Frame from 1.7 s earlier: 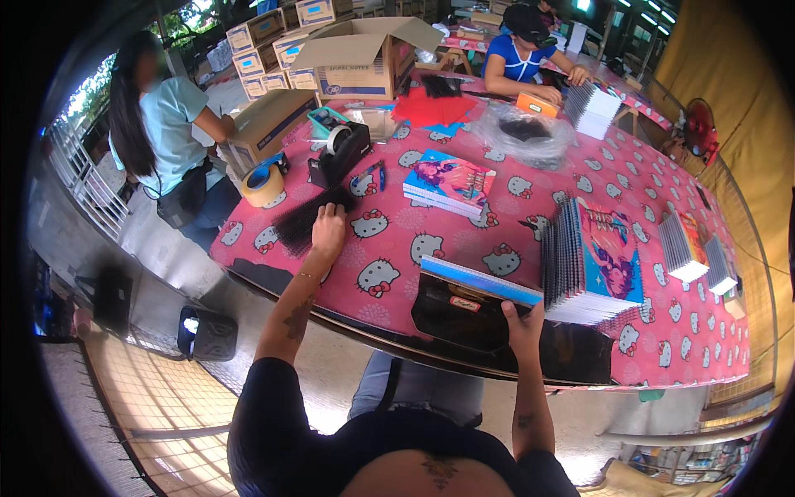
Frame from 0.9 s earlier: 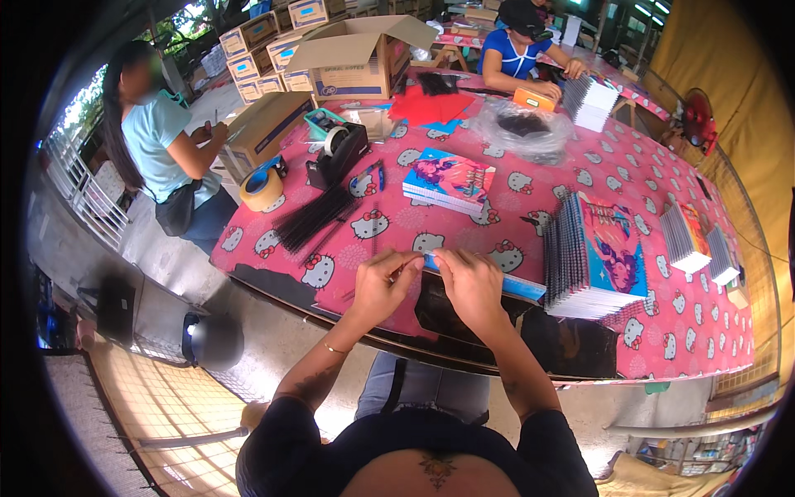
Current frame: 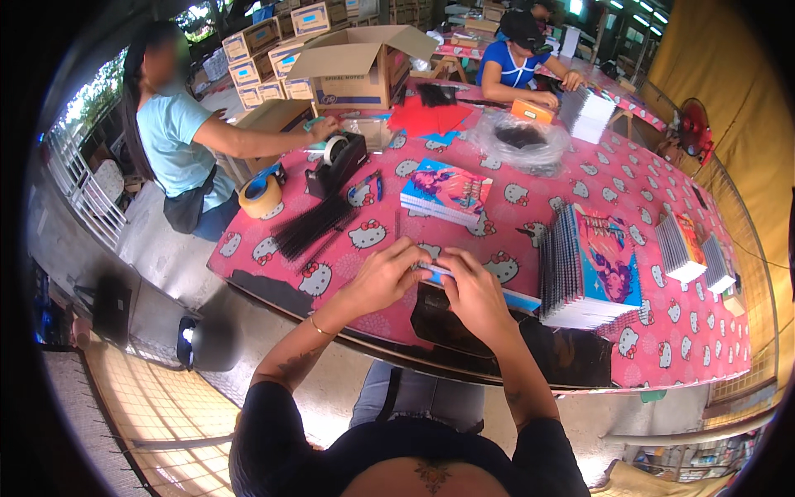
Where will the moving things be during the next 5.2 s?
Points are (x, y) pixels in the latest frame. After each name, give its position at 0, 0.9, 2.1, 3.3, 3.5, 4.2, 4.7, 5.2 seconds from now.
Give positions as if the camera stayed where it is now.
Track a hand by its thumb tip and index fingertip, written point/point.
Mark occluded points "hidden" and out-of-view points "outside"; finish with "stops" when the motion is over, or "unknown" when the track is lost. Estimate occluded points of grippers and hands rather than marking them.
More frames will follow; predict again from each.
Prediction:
Glam Girl notebook: (479, 290) (483, 294) (475, 295) (466, 290) (456, 287) (463, 293) stops
black spiral coil: (399, 239) (404, 246) (411, 264) (450, 272) (445, 272) (457, 282) stops
left hand: (422, 276)/(425, 258) (446, 303)/(432, 255) (475, 331)/(479, 284) (507, 337)/(514, 285) (501, 345)/(511, 295) (505, 316)/(509, 302) (510, 318)/(509, 306) (499, 320)/(511, 303)
right hand: (439, 276)/(439, 268) (476, 292)/(475, 284) (500, 305)/(504, 298) (494, 321)/(491, 311) (490, 321)/(491, 310) (517, 319)/(521, 308) (524, 317)/(525, 314) (517, 320)/(523, 311)

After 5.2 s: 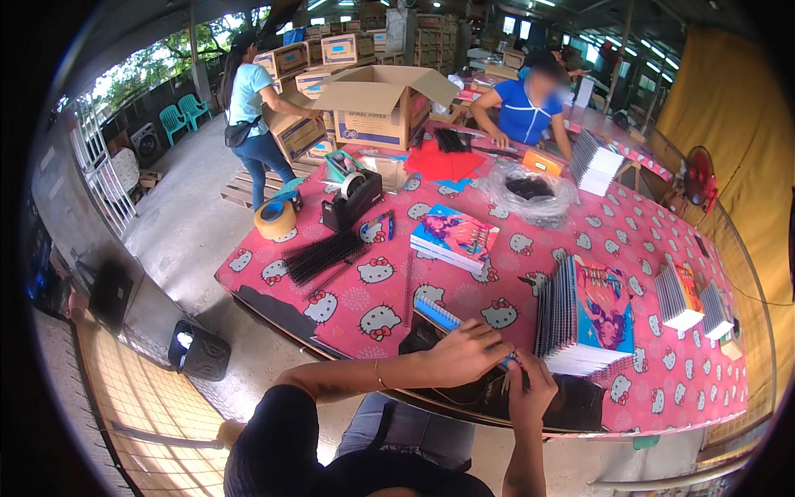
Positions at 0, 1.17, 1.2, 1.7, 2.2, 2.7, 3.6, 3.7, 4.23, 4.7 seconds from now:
Glam Girl notebook: (463, 333) (605, 305) stops
Glam Girl notebook: (456, 232) (456, 232) (456, 232) (456, 232) (459, 235) (522, 326) (467, 334) (473, 337) (472, 337) hidden
blue and pink back cover sheet with white inside: hidden hidden hidden hidden hidden (458, 238) (458, 238) (458, 238) (452, 236) (528, 336)
black spiral coil: (462, 326) (563, 297) (563, 297) hidden hidden hidden hidden hidden hidden hidden
left hand: (496, 362)/(508, 347) (561, 303)/(587, 311) (559, 304)/(586, 312) (464, 255)/(473, 244) (447, 256)/(454, 249) (524, 313)/(539, 305) (453, 255)/(459, 239) (449, 258)/(456, 249) (448, 249)/(448, 247) (497, 315)/(515, 306)
right hand: (513, 363)/(519, 354) (606, 356)/(629, 333) (607, 355)/(629, 333) (640, 394)/(662, 378) (491, 369)/(495, 350) (522, 364)/(547, 344) (492, 361)/(504, 345) (497, 361)/(507, 346) (500, 359)/(502, 350) (528, 371)/(516, 349)

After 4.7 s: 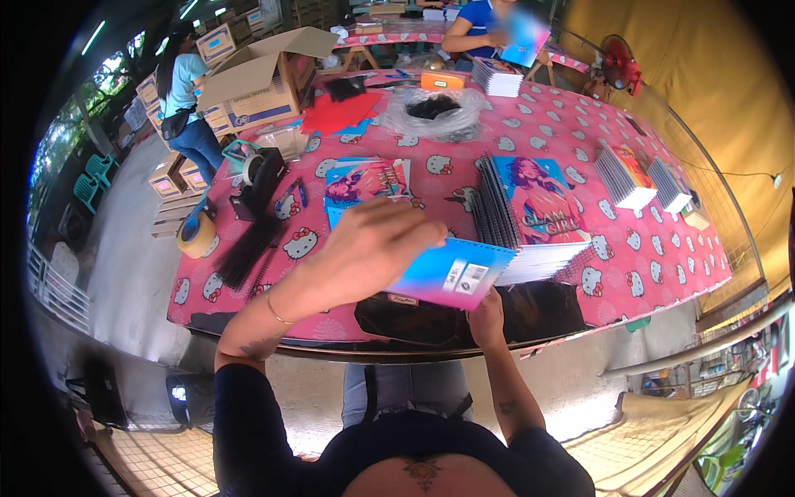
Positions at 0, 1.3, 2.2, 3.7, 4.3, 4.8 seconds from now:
Glam Girl notebook: hidden (420, 272) (421, 275) (409, 277) (401, 281) (396, 276)
black spiral coil: hidden (319, 272) (330, 260) (354, 271) (345, 269) (362, 263)
left hand: (418, 248)/(432, 231) (340, 269)/(340, 257) (359, 281)/(353, 257) (408, 301)/(398, 255) (419, 302)/(410, 247) (435, 304)/(429, 251)
right hand: (484, 292)/(464, 272) (374, 268)/(373, 259) (374, 274)/(374, 266) (429, 283)/(434, 241) (432, 286)/(443, 262) (434, 295)/(429, 282)

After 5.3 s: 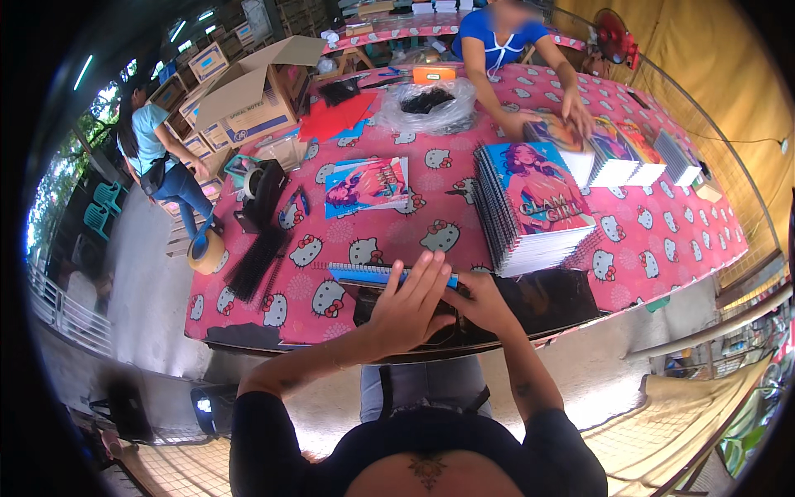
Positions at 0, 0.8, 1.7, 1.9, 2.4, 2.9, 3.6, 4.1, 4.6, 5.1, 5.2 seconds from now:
Glam Girl notebook: (393, 277) (393, 276) (540, 188) stops
Glam Girl notebook: (364, 186) (364, 186) (364, 186) (367, 183) (404, 216) (443, 260) (394, 281) (410, 280) (417, 275) stops
black spiral coil: hidden hidden hidden hidden hidden hidden hidden (264, 277) (314, 298) (305, 293) (298, 284)
left hand: (449, 313)/(442, 262) (408, 276)/(415, 257) (440, 150)/(438, 136) (364, 215)/(367, 198) (372, 199)/(388, 179) (408, 252)/(427, 228) (345, 280)/(338, 264) (285, 248)/(279, 242) (347, 290)/(342, 278) (352, 285)/(344, 274) (356, 281)/(346, 270)
right hand: (441, 294)/(439, 279) (448, 284)/(459, 260) (561, 216)/(572, 186) (480, 270)/(477, 240) (458, 266)/(476, 225) (461, 292)/(464, 276) (433, 297)/(449, 261) (428, 289)/(442, 257) (368, 278)/(368, 270) stops

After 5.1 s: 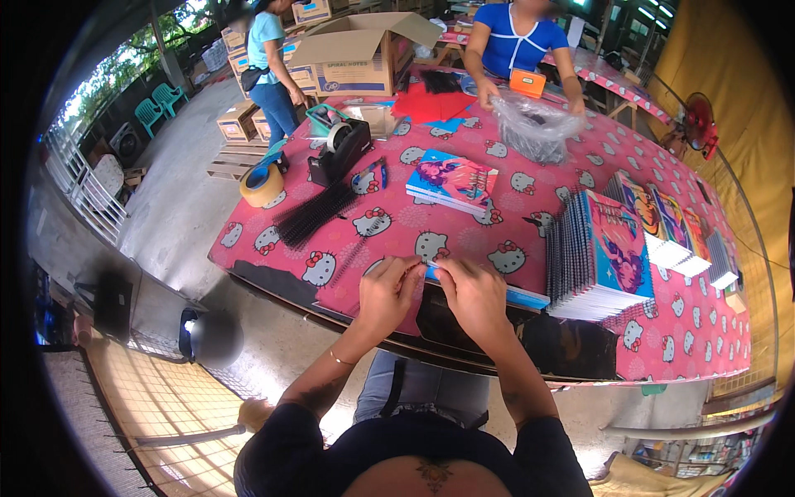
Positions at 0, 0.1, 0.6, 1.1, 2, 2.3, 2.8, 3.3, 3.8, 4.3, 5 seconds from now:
Glam Girl notebook: (487, 286) (488, 285) (489, 286) (482, 289) (486, 290) (492, 292) (482, 283) (475, 282) stops
black spiral coil: (370, 263) (367, 252) (382, 247) (390, 261) (419, 265) (451, 267) (457, 265) (470, 269) stops
left hand: (421, 272)/(417, 259) (427, 270)/(422, 256) (439, 278)/(437, 253) (450, 320)/(440, 269) (478, 317)/(483, 268) (486, 324)/(496, 276) (501, 319)/(512, 270) (506, 338)/(522, 287) (504, 343)/(515, 297) (513, 301)/(514, 293) (515, 309)/(522, 297)
right hand: (440, 273)/(445, 267) (440, 275)/(445, 269) (463, 281)/(461, 273) (479, 289)/(476, 274) (495, 301)/(501, 266) (514, 311)/(534, 284) (512, 306)/(524, 289) (507, 312)/(503, 303) (500, 313)/(500, 300) (512, 313)/(512, 303) (510, 316)/(514, 305)

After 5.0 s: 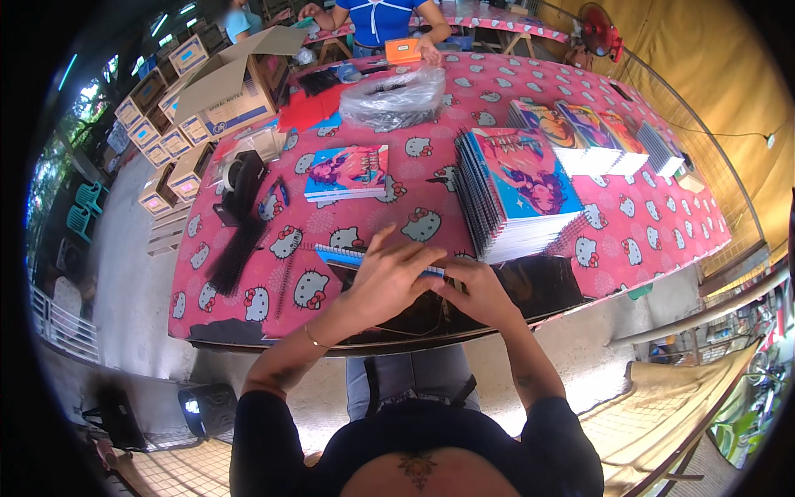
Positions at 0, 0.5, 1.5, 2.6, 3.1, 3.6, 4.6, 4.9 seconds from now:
Glam Girl notebook: (380, 263) (378, 265) (383, 262) (520, 166) stops
Glam Girl notebook: (347, 169) (347, 169) (347, 169) (347, 173) (435, 246) (444, 246) (409, 264) (404, 265)
black spiral coil: hidden hidden hidden hidden hidden hidden (283, 265) (308, 277)
left hand: (435, 275)/(436, 260) (429, 277)/(430, 268) (399, 262)/(411, 241) (345, 201)/(350, 187) (423, 245)/(442, 223) (439, 244)/(455, 224) (296, 239)/(287, 226) (335, 270)/(330, 257)
right hand: (435, 283)/(435, 270) (444, 270)/(442, 263) (458, 260)/(459, 252) (501, 300)/(498, 273) (454, 280)/(460, 262) (457, 280)/(459, 263) (437, 272)/(456, 240) (362, 276)/(357, 260)

